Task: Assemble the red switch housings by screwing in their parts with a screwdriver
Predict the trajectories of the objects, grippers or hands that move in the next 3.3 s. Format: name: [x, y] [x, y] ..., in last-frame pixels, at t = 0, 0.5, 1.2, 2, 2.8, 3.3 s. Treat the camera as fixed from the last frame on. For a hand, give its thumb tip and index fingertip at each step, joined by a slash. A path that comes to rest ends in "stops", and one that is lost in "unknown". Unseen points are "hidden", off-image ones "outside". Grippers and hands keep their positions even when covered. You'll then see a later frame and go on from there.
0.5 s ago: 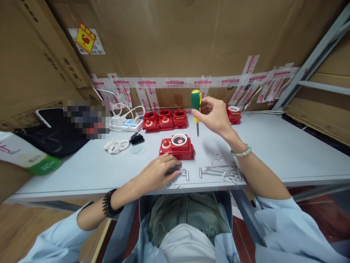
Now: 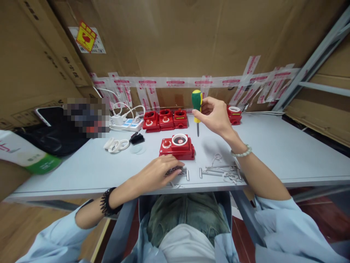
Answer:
green and yellow screwdriver: [197, 107] [200, 102] [183, 122] [182, 125] [184, 127] [179, 131]
red switch housing with white ring: [177, 147] [177, 147] [191, 148] stops
left hand: [181, 170]/[185, 169] [168, 156]/[168, 137] [186, 157]/[185, 142] [187, 156]/[182, 144] [187, 157]/[185, 143] [186, 158]/[185, 142]
right hand: [193, 113]/[197, 110] [195, 106]/[202, 87] [179, 127]/[183, 106] [166, 111]/[182, 108] [170, 117]/[179, 111] [176, 126]/[162, 119]

